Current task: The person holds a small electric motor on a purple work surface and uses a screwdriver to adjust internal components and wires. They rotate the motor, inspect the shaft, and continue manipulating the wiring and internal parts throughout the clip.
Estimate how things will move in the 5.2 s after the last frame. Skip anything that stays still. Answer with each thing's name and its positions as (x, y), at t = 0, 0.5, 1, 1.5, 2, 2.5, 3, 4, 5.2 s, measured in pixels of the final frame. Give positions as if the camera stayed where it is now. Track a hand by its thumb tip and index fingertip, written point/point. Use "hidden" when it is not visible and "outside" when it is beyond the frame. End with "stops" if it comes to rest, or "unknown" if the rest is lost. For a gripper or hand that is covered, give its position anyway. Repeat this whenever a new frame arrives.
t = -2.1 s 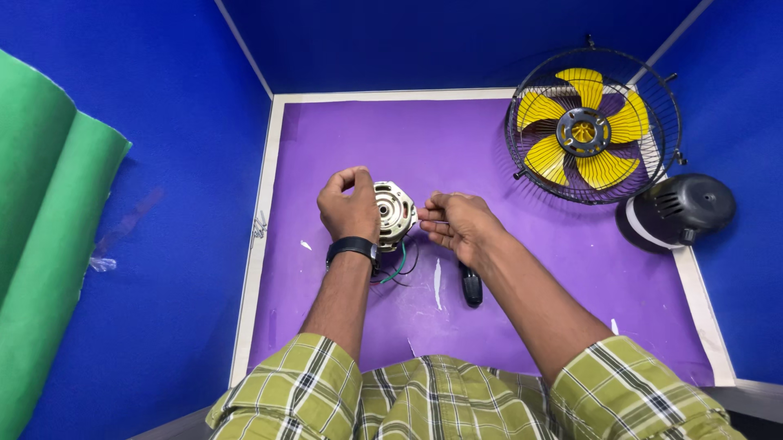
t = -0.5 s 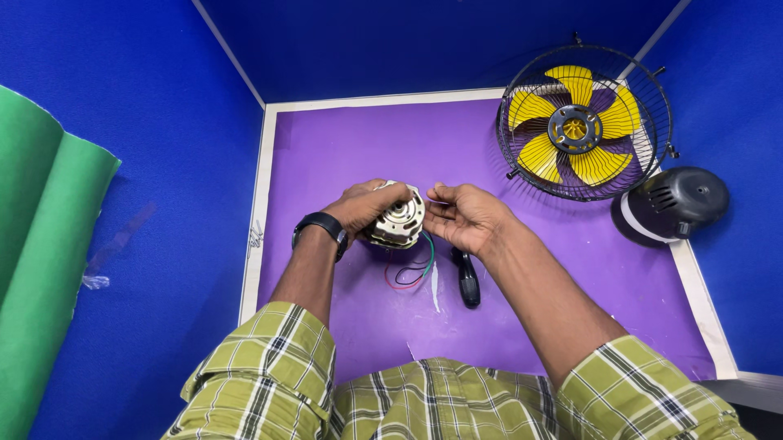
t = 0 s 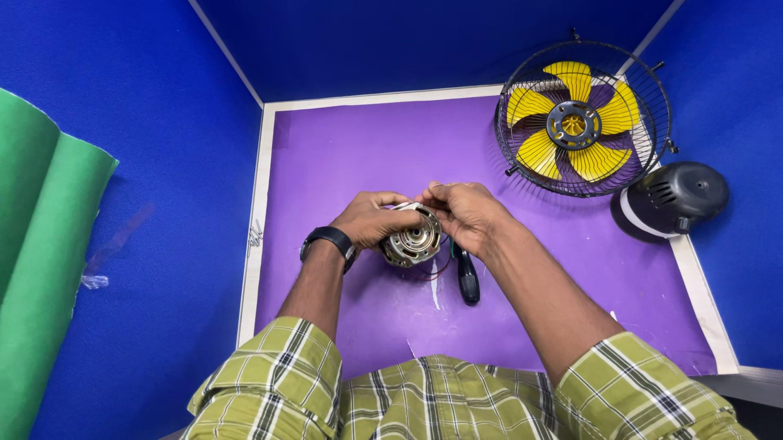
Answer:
small metal electric motor with wires: (411, 235) (398, 225) (388, 231) (378, 239) (357, 223) (360, 220) (364, 223) stops
left hand: (420, 221)/(416, 210) (401, 202)/(404, 198) (389, 206)/(396, 203) (378, 219)/(384, 206) (351, 205)/(357, 200) (362, 199)/(367, 190) (368, 208)/(374, 194) stops
right hand: (433, 185)/(424, 192) (430, 180)/(421, 191) (409, 184)/(404, 197) (430, 202)/(429, 205) (398, 200)/(393, 202) (388, 202)/(388, 194) (386, 200)/(387, 196) (393, 194)/(393, 197) (393, 198)/(397, 200)

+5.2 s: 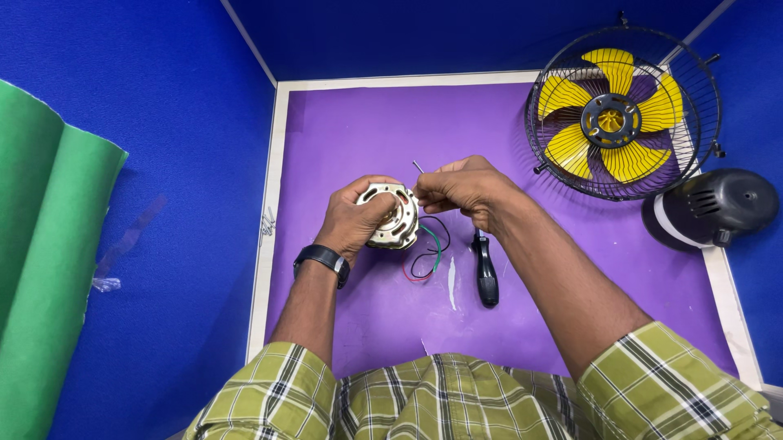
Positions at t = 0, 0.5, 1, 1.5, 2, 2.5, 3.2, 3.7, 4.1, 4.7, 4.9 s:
small metal electric motor with wires: (389, 216) (384, 213) (382, 210) (386, 209) (386, 204) (387, 204) (386, 222) (380, 220) (381, 222) (403, 227) (403, 230)
thin silver bolt: (418, 167) (418, 167) (418, 167) (418, 167) (409, 140) (426, 163) (431, 254) (390, 267) (423, 238) hidden hidden
left hand: (392, 201)/(400, 187) (385, 196)/(380, 179) (384, 186)/(392, 179) (385, 160)/(389, 186) (382, 155)/(386, 176) (382, 152)/(387, 178) (389, 169)/(390, 195) (382, 171)/(384, 195) (385, 171)/(385, 196) (399, 178)/(403, 200) (401, 185)/(403, 204)
right hand: (416, 189)/(420, 192) (413, 189)/(410, 189) (413, 191)/(408, 190) (426, 183)/(427, 187) (417, 164)/(424, 161) (432, 184)/(433, 186) (441, 197)/(434, 196) (446, 206)/(435, 201) (435, 204)/(439, 206) (424, 199)/(422, 197) (419, 194)/(419, 189)

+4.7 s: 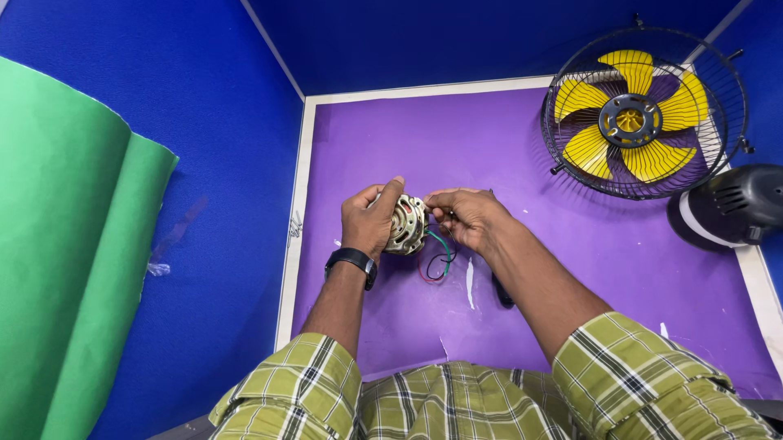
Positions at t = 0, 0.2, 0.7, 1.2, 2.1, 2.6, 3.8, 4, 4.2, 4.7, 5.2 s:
small metal electric motor with wires: (405, 225) (405, 228) (386, 230) (384, 229) (407, 225) (416, 224) (409, 218) (410, 216) (411, 212) (410, 218) (412, 222)
left hand: (400, 178)/(405, 199) (402, 185)/(405, 203) (381, 188)/(386, 203) (378, 186)/(385, 197) (400, 183)/(402, 195) (414, 183)/(412, 193) (405, 172)/(407, 194) (413, 169)/(415, 187) (418, 169)/(421, 187) (411, 173)/(418, 193) (413, 180)/(417, 198)
right hand: (428, 200)/(427, 198) (422, 195)/(423, 191) (410, 213)/(412, 216) (412, 202)/(410, 201) (423, 198)/(425, 202) (429, 197)/(436, 202) (427, 193)/(435, 198) (430, 194)/(435, 200) (431, 185)/(434, 195) (434, 192)/(429, 195) (429, 192)/(437, 195)

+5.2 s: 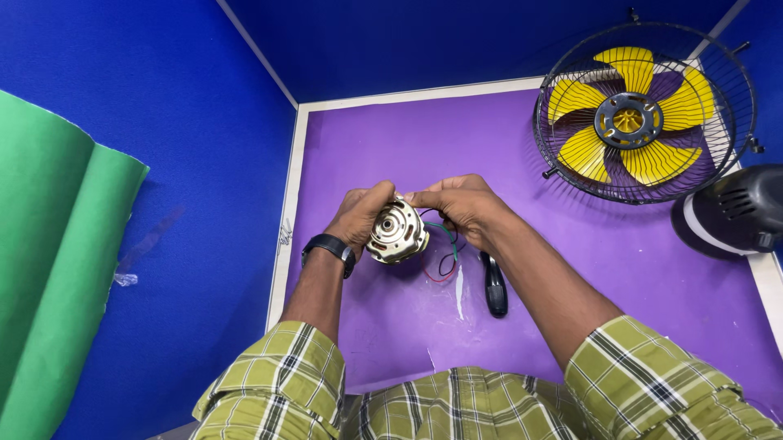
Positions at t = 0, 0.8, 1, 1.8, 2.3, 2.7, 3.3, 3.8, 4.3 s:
left hand: (395, 189)/(400, 207) (402, 189)/(402, 207) (403, 190)/(403, 210) (417, 194)/(412, 214) (422, 196)/(416, 219) stops
right hand: (413, 201)/(422, 204) (430, 186)/(427, 193) (433, 189)/(425, 183) (429, 199)/(426, 198) (430, 205)/(438, 203) (426, 206)/(436, 208) (422, 209)/(436, 207) (424, 203)/(440, 207) (423, 202)/(438, 207)

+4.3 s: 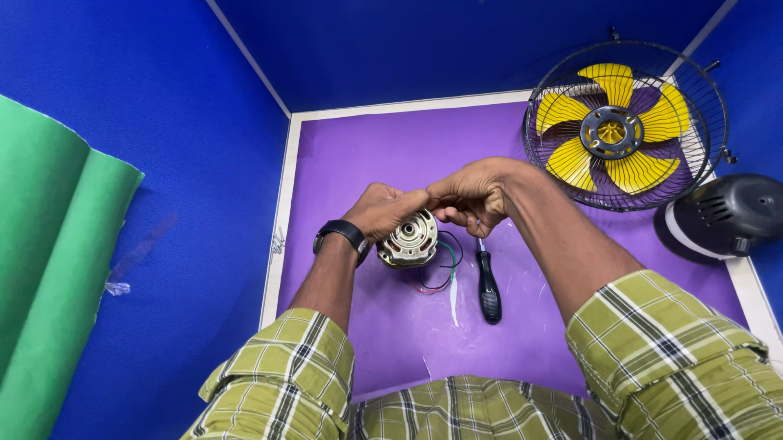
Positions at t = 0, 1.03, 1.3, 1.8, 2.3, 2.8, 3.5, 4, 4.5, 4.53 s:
left hand: (425, 196)/(412, 221) (424, 196)/(413, 220) (425, 193)/(414, 218) (422, 195)/(412, 218) (411, 188)/(411, 209) (418, 194)/(415, 217) (423, 197)/(415, 220) (422, 198)/(415, 220) (411, 194)/(408, 213) (412, 194)/(408, 213)
right hand: (423, 203)/(438, 207) (422, 203)/(436, 208) (418, 198)/(437, 205) (425, 203)/(437, 214) (417, 197)/(420, 203) (425, 200)/(427, 201) (428, 209)/(436, 200) (428, 208)/(434, 205) (431, 203)/(428, 199) (430, 202)/(428, 199)

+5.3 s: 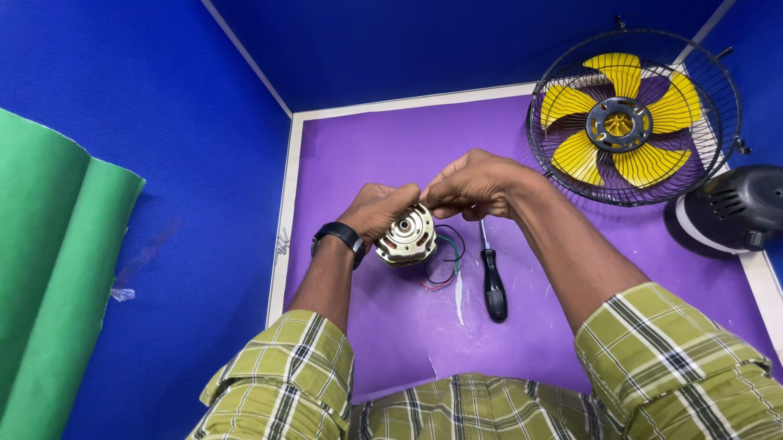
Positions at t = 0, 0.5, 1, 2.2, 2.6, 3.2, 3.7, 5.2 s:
small metal electric motor with wires: (405, 233) (406, 234) (404, 235) (402, 233) (404, 233) (402, 239) (408, 239) (447, 238)
left hand: (417, 192)/(415, 213) (414, 191)/(413, 214) (412, 190)/(415, 213) (411, 192)/(419, 209) (418, 192)/(418, 215) (412, 192)/(421, 214) (416, 194)/(417, 216) (467, 238)/(444, 229)
right hand: (427, 198)/(430, 200) (426, 200)/(429, 202) (420, 201)/(423, 204) (412, 196)/(417, 202) (421, 199)/(424, 207) (417, 203)/(417, 203) (421, 206)/(425, 211) (468, 229)/(482, 233)

